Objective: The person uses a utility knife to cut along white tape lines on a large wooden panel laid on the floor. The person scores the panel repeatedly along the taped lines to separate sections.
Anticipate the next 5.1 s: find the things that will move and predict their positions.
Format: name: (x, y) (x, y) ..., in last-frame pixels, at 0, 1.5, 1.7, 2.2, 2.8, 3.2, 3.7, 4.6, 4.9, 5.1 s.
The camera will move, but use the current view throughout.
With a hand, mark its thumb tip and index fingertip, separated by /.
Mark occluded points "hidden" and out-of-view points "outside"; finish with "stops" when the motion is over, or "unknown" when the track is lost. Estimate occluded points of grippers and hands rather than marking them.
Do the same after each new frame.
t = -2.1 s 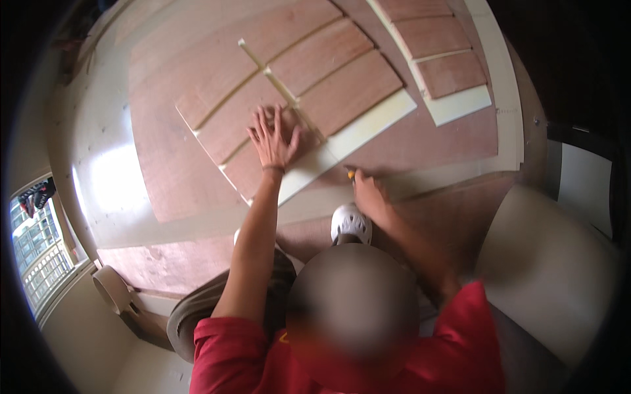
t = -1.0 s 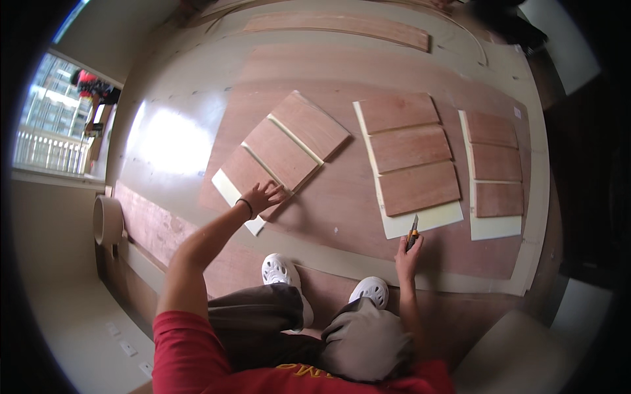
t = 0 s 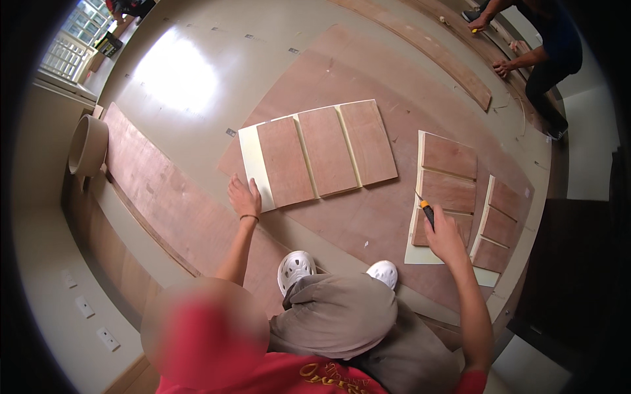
yellow and black utility knife: (426, 208) (360, 121) (355, 119) (353, 117) stops
left hand: (255, 181)/(240, 175) (335, 117)/(331, 109) (333, 120)/(330, 111) stops
right hand: (427, 220)/(433, 215) (360, 130)/(367, 130) (354, 128)/(362, 127) (352, 126)/(360, 123) (346, 125)/(353, 121) stops

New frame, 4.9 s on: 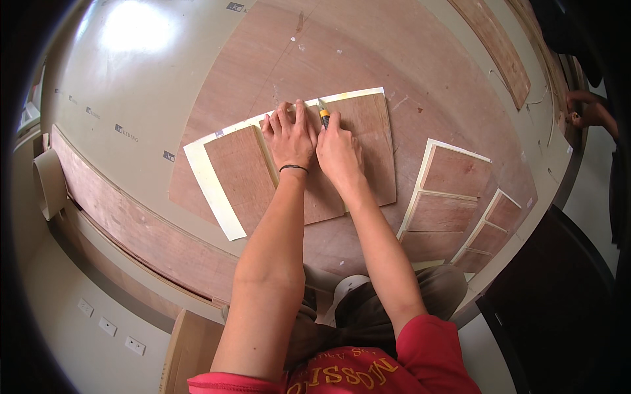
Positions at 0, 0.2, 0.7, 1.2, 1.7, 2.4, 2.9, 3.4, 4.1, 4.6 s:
yellow and black utility knife: (324, 115) (324, 115) (327, 116) (360, 124) (353, 117) (323, 117) stops
left hand: (304, 119)/(297, 102) (303, 119)/(297, 102) (304, 120)/(296, 101) (311, 115)/(300, 102) (295, 82)/(290, 78) (294, 107)/(289, 99) (299, 115)/(291, 107) stops
right hand: (321, 130)/(333, 124) (322, 129)/(333, 124) (325, 132)/(336, 124) (348, 122)/(348, 128) (347, 116)/(347, 122) (320, 134)/(332, 124) (318, 133)/(329, 123) (319, 134)/(329, 124) (318, 132)/(328, 125) (318, 128)/(328, 124)

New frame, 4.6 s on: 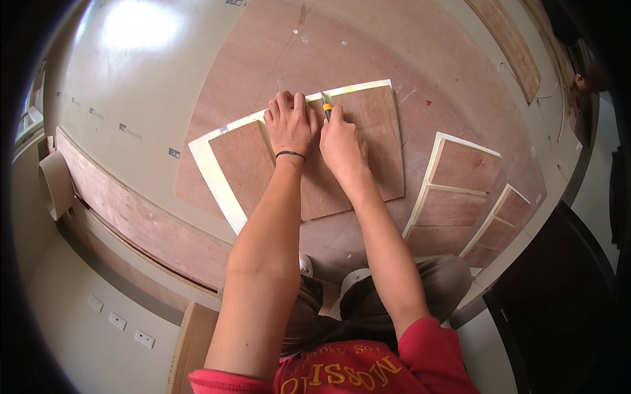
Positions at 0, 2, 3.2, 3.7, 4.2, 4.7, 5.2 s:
yellow and black utility knife: (327, 108) (328, 111) (338, 148) (342, 164) (353, 213) (342, 143) (325, 107)
right hand: (325, 121)/(335, 117) (323, 125)/(334, 120) (336, 160)/(345, 156) (340, 179)/(349, 169) (351, 226)/(359, 221) (340, 160)/(349, 157) (324, 123)/(335, 119)

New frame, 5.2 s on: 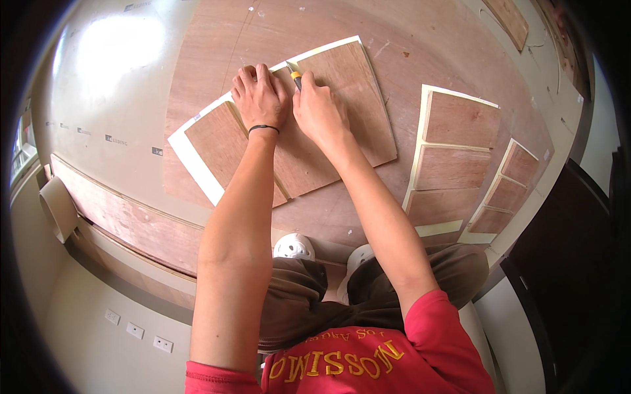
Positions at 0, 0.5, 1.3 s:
yellow and black utility knife: (296, 77) (295, 76) (324, 141)
right hand: (296, 93)/(308, 88) (294, 91)/(305, 87) (327, 156)/(335, 149)

